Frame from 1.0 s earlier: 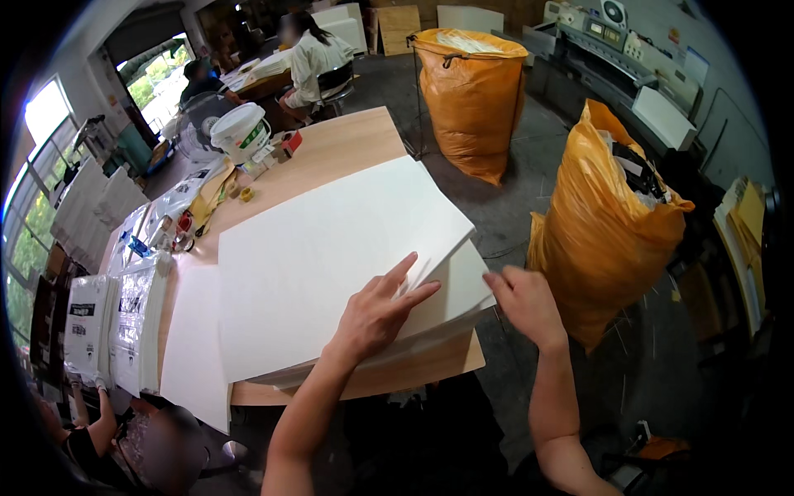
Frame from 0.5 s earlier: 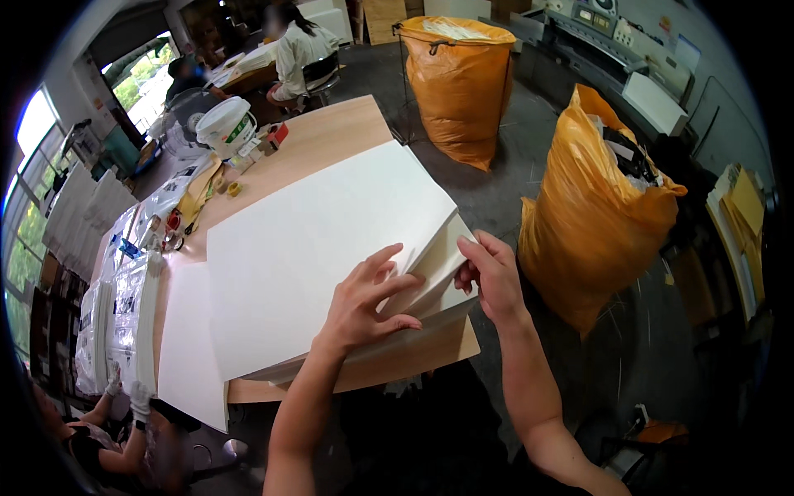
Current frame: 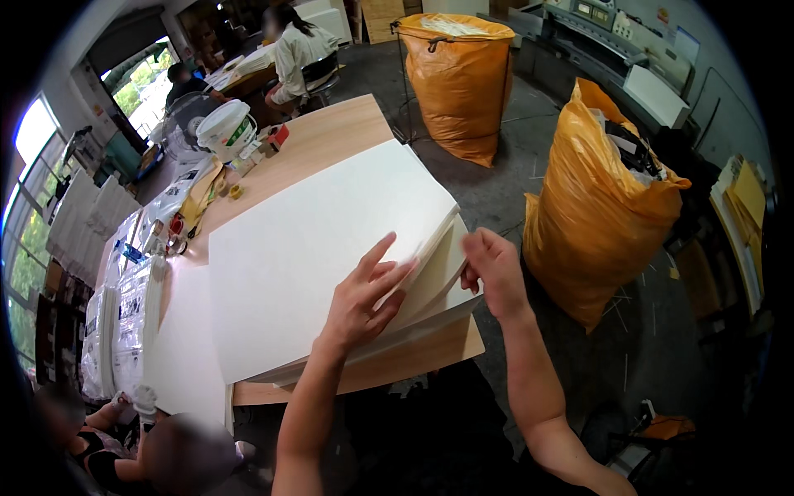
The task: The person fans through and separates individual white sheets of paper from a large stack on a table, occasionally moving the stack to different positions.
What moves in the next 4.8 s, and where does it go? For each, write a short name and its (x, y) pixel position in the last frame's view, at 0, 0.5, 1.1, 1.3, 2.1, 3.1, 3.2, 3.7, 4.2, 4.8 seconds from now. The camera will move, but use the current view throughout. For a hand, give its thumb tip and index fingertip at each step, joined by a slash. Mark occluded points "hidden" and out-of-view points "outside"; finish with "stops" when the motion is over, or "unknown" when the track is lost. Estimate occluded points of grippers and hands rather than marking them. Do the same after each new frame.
stack of white paper sheets: (325, 254) (325, 252) (327, 251) (327, 251) (342, 248) (330, 253) stops
left hand: (407, 297)/(414, 273) (407, 307)/(414, 279) (406, 305)/(417, 280) (402, 302)/(410, 277) (413, 314)/(420, 268) (417, 303)/(426, 276) (425, 312)/(427, 276) (409, 291)/(426, 275) (414, 312)/(424, 277) (417, 311)/(426, 281)
right hand: (458, 240)/(469, 265) (468, 232)/(475, 261) (471, 234)/(478, 264) (461, 243)/(469, 270) (431, 329)/(423, 307) (464, 240)/(475, 266) (466, 238)/(475, 264) (462, 247)/(471, 271) (471, 242)/(474, 266) (467, 241)/(472, 266)

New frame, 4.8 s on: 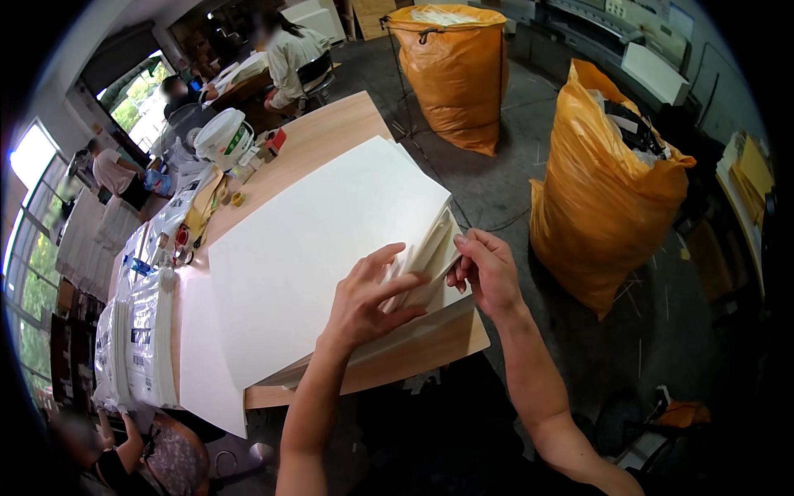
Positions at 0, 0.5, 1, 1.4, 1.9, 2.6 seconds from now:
stack of white paper sheets: (325, 253) (324, 256) (340, 253) (345, 249) (332, 254) (334, 254)
left hand: (415, 309)/(422, 279) (399, 288)/(422, 272) (411, 314)/(424, 261) (408, 302)/(414, 255) (406, 297)/(425, 285) (410, 309)/(420, 282)
right hand: (461, 236)/(468, 262) (452, 274)/(470, 277) (424, 324)/(412, 305) (448, 298)/(450, 284) (460, 251)/(465, 274) (479, 253)/(484, 273)

